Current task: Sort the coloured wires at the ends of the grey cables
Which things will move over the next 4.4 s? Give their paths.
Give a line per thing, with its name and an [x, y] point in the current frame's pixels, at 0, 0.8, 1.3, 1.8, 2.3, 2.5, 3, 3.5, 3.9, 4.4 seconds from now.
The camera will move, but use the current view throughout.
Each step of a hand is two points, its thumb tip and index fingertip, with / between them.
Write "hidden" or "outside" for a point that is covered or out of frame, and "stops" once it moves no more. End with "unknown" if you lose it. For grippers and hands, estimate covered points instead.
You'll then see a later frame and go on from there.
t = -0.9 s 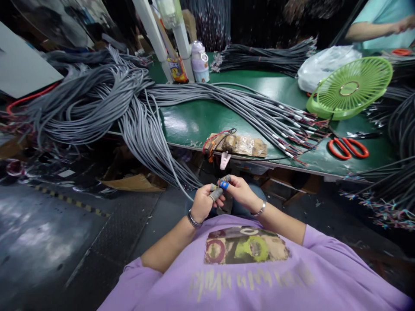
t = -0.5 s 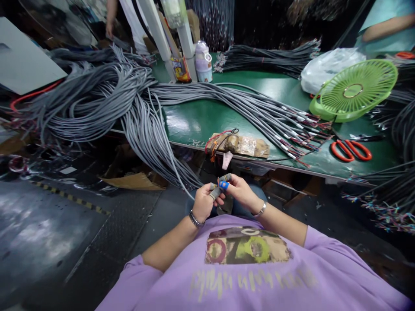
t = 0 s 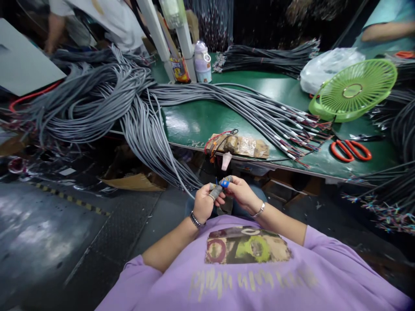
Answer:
right hand: [221, 183]/[223, 185] [227, 178]/[226, 183] [218, 186]/[219, 185] [221, 183]/[220, 183] [220, 189]/[224, 189] [221, 188]/[224, 189] [221, 185]/[223, 187] [219, 183]/[221, 185] [220, 182]/[222, 186] [233, 159]/[227, 169]

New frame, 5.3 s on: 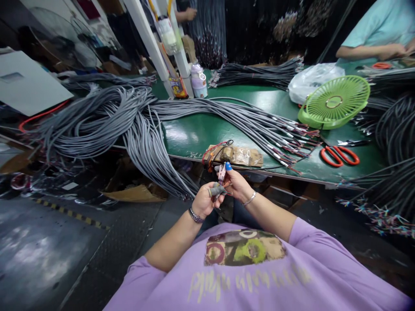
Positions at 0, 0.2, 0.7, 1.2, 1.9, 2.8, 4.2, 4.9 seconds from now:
right hand: [227, 161]/[218, 169] [230, 162]/[219, 172] [229, 165]/[223, 174] [228, 162]/[219, 171] [229, 166]/[222, 174] [226, 163]/[222, 171] [226, 161]/[220, 170] [225, 179]/[220, 185]

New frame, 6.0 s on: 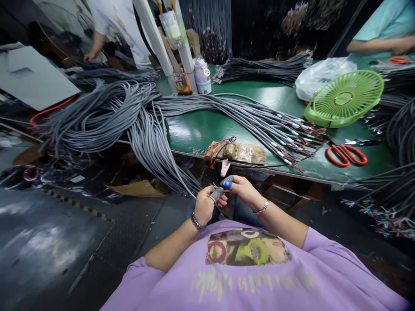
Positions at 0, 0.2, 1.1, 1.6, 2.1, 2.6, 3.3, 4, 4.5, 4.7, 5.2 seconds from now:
left hand: [222, 188]/[222, 194] [222, 184]/[222, 190] [224, 180]/[223, 187] [220, 180]/[219, 185] [223, 180]/[222, 185] [226, 190]/[225, 196] [224, 188]/[223, 194] [230, 199]/[227, 200] [220, 190]/[221, 193] stops
right hand: [223, 183]/[226, 185] [231, 164]/[226, 173] [232, 158]/[222, 169] [227, 162]/[220, 169] [228, 160]/[221, 167] [223, 185]/[227, 187] [225, 190]/[226, 189] [220, 190]/[223, 191] [221, 185]/[223, 188] [218, 186]/[220, 187] [220, 183]/[224, 187]

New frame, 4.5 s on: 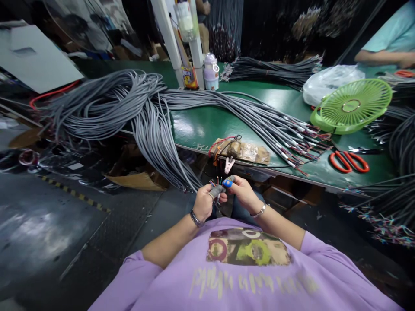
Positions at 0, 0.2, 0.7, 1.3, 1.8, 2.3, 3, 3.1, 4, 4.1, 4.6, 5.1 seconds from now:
grey cable with coloured wire ends: [217, 186] [217, 187] [218, 187] [218, 185] [218, 185] [218, 182] [223, 178] [223, 178] [221, 177] [222, 177] [219, 182] [219, 178]
left hand: [222, 186]/[223, 190] [223, 187]/[223, 191] [224, 187]/[224, 191] [222, 185]/[222, 189] [222, 186]/[222, 189] [222, 181]/[222, 186] [229, 178]/[227, 184] [229, 178]/[227, 184] [226, 176]/[226, 182] [227, 177]/[226, 183] [225, 181]/[225, 186] [224, 177]/[224, 181]
right hand: [224, 182]/[226, 185] [220, 182]/[222, 183] [223, 180]/[226, 184] [229, 180]/[227, 183] [224, 183]/[226, 186] [231, 161]/[225, 170] [233, 155]/[223, 163] [234, 155]/[223, 164] [233, 156]/[224, 163] [233, 155]/[224, 163] [233, 158]/[225, 163] [236, 159]/[231, 167]

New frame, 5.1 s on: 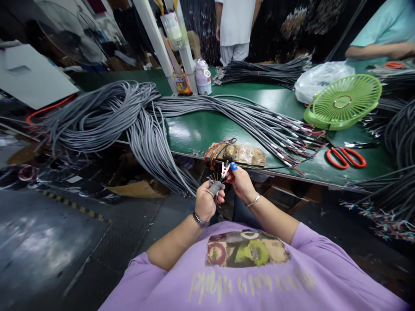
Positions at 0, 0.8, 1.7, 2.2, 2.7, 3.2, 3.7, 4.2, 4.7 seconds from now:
left hand: [220, 182]/[221, 186] [220, 186]/[220, 189] [221, 183]/[221, 187] [223, 192]/[222, 195] [223, 190]/[222, 194] [218, 188]/[219, 192] [220, 184]/[220, 188] [224, 181]/[224, 187] [217, 183]/[218, 188]
right hand: [231, 163]/[227, 171] [232, 161]/[224, 172] [230, 159]/[224, 167] [221, 188]/[225, 189] [226, 188]/[225, 187] [220, 186]/[224, 188] [227, 164]/[222, 173] [229, 160]/[221, 168] [229, 161]/[221, 168]

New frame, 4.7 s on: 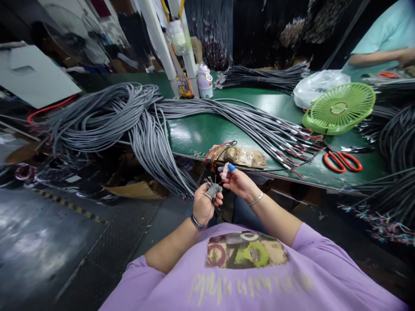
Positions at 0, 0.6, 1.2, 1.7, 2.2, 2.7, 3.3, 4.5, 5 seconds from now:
grey cable with coloured wire ends: [214, 186] [217, 183] [217, 187] [207, 210] [207, 197] hidden hidden hidden hidden
small bunch of grey cables: hidden hidden hidden hidden hidden hidden [242, 125] [114, 179] [7, 298]
left hand: [218, 185]/[219, 190] [222, 186]/[220, 186] [219, 188]/[218, 192] [210, 203]/[211, 211] [211, 190]/[210, 203] [238, 140]/[239, 136] [241, 131]/[242, 126] [112, 166]/[129, 177] outside

